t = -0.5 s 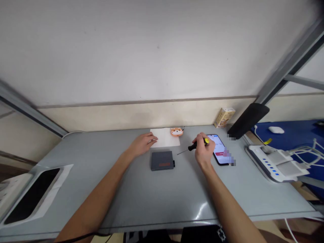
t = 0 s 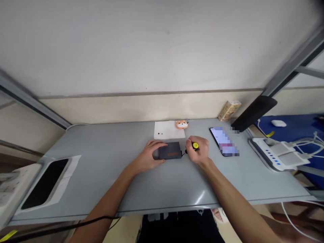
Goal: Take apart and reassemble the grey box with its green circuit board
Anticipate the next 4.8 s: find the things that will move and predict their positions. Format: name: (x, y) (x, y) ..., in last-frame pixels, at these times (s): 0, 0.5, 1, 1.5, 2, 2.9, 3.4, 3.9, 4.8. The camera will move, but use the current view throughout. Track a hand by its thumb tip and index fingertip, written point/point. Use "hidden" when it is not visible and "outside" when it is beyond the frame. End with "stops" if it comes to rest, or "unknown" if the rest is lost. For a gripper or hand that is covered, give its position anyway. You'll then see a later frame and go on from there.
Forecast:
black and yellow screwdriver: (193, 146) (189, 149) (192, 145) (189, 145) (185, 146) (191, 136) (192, 135) (198, 134) (202, 133)
grey box lid with red lettering: (170, 151) (172, 152) (182, 149) (182, 149) (187, 147) stops
left hand: (165, 160)/(168, 146) (167, 163)/(170, 144) (164, 159)/(167, 144) (164, 157)/(168, 147) (165, 158)/(168, 148) (168, 135)/(169, 139) (174, 132)/(174, 131) (172, 156)/(173, 141) (175, 158)/(179, 144)
right hand: (187, 140)/(192, 151) (193, 141)/(186, 149) (192, 135)/(190, 145) (185, 139)/(184, 147) (181, 140)/(179, 149) (199, 128)/(193, 133) (198, 127)/(193, 132) (204, 127)/(199, 131) (210, 127)/(209, 130)

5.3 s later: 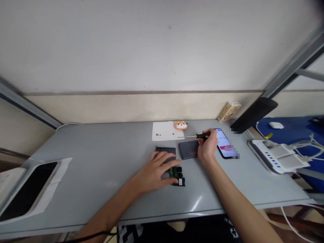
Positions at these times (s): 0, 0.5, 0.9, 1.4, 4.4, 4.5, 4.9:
black and yellow screwdriver: (200, 136) (196, 138) (195, 135) (229, 113) hidden hidden (230, 108)
left hand: (176, 180)/(180, 163) (155, 151)/(156, 150) (168, 168)/(168, 161) (158, 155)/(159, 156) (152, 151)/(152, 155) stops
right hand: (211, 130)/(207, 133) (207, 131)/(199, 135) (205, 128)/(197, 135) (220, 112)/(233, 106) unknown

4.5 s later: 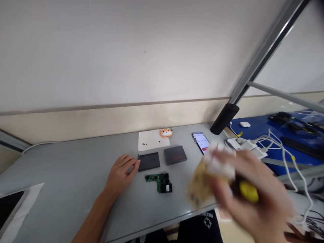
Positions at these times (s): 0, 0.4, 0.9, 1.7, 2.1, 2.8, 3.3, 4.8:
black and yellow screwdriver: hidden (207, 115) (184, 155) (177, 158) stops
grey box lid with red lettering: (175, 155) (175, 155) (173, 157) (167, 155) stops
left hand: (139, 163)/(139, 167) (138, 163)/(139, 166) (143, 167)/(145, 163) (162, 180)/(164, 173) (142, 166)/(143, 156) (144, 169)/(143, 157) stops

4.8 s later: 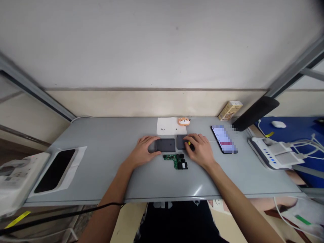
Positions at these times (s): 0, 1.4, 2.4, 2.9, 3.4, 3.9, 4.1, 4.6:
black and yellow screwdriver: (191, 144) (192, 146) (176, 140) (174, 145) (174, 147) (197, 128) (190, 127) (190, 127)
grey box lid with red lettering: (182, 142) (183, 142) (186, 139) (188, 137) stops
green circuit board: (177, 161) (177, 161) (167, 136) (166, 142) (167, 144) (170, 142) stops
left hand: (160, 152)/(160, 139) (159, 149)/(158, 136) (153, 141)/(155, 138) (154, 142)/(157, 138) (154, 142)/(157, 138) (172, 149)/(174, 134) (172, 152)/(174, 134) (171, 152)/(175, 136)
right hand: (187, 143)/(184, 139) (189, 146)/(186, 143) (173, 146)/(170, 141) (171, 149)/(168, 144) (170, 150)/(168, 143) (203, 118)/(195, 124) (192, 121)/(189, 127) (190, 122)/(187, 127)

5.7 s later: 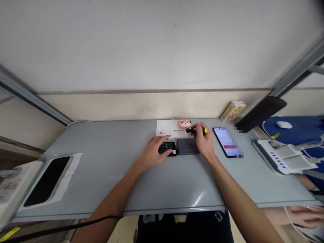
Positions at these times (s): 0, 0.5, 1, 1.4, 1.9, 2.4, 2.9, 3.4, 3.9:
black and yellow screwdriver: (192, 130) (186, 136) (187, 135) (188, 135) (188, 137) (188, 139) (178, 135) (182, 132) (182, 129)
left hand: (171, 150)/(171, 137) (164, 141)/(164, 142) (163, 141)/(163, 142) (167, 146)/(168, 140) (172, 155)/(174, 141) (171, 155)/(174, 141) (172, 156)/(170, 151) stops
right hand: (197, 123)/(191, 129) (191, 126)/(185, 134) (191, 126)/(185, 134) (191, 127)/(189, 131) (187, 131)/(187, 136) (184, 133)/(185, 137) (171, 132)/(177, 137) (176, 128)/(180, 134) (177, 123)/(177, 128)

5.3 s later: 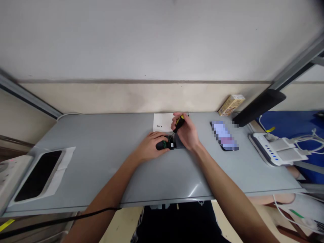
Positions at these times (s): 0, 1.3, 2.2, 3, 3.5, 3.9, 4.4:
right hand: (186, 113)/(176, 118) (182, 116)/(184, 122) (187, 113)/(178, 119) (185, 114)/(185, 123) (185, 115)/(181, 122) (186, 114)/(182, 117) (186, 113)/(180, 117)

